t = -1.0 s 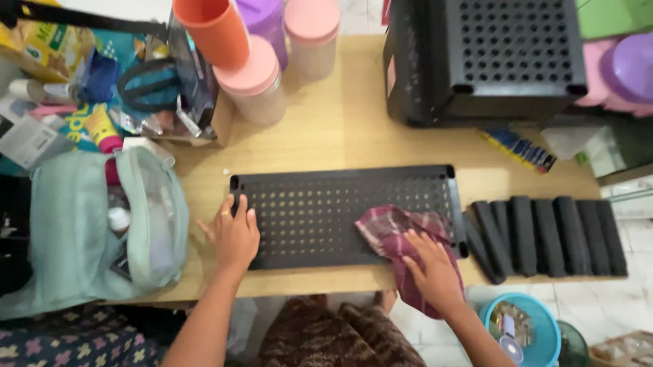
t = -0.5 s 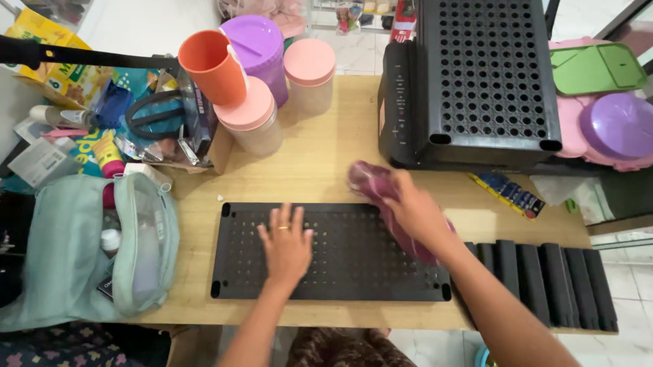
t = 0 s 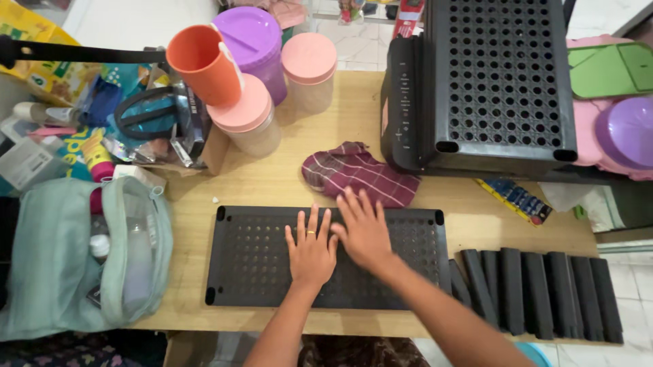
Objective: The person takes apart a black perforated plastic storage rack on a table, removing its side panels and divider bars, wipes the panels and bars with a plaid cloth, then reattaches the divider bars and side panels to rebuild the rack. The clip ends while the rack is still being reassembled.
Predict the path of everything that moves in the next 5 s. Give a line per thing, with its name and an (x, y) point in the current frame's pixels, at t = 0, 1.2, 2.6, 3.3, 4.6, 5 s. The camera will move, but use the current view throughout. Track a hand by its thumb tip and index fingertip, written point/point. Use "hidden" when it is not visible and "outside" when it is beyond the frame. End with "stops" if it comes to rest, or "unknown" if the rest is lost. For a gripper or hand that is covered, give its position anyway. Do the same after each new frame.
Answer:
black plastic divider bar: (480, 286) (504, 293) (497, 299) (495, 292) (477, 218) (465, 216)
left hand: (335, 237)/(328, 212) (414, 245)/(418, 217) (432, 253)/(435, 224) (433, 253)/(435, 224) stops
right hand: (335, 227)/(343, 198) (475, 293)/(493, 274) (468, 283)/(480, 281) (468, 277)/(478, 272) (466, 221)/(482, 218) (456, 222)/(471, 220)

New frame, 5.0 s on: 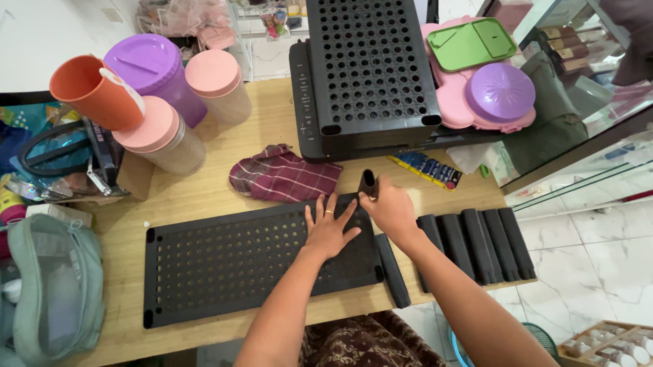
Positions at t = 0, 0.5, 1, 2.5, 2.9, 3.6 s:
black plastic divider bar: (392, 270) (392, 270) (392, 270) (412, 255) (410, 259) (394, 273)
left hand: (359, 230)/(355, 200) (358, 230)/(355, 201) (359, 233)/(355, 204) (372, 276)/(354, 228) stops
right hand: (363, 194)/(377, 190) (361, 195)/(376, 191) (392, 252)/(395, 243) (414, 245)/(415, 245) (407, 253)/(413, 253) (382, 275)/(394, 259)

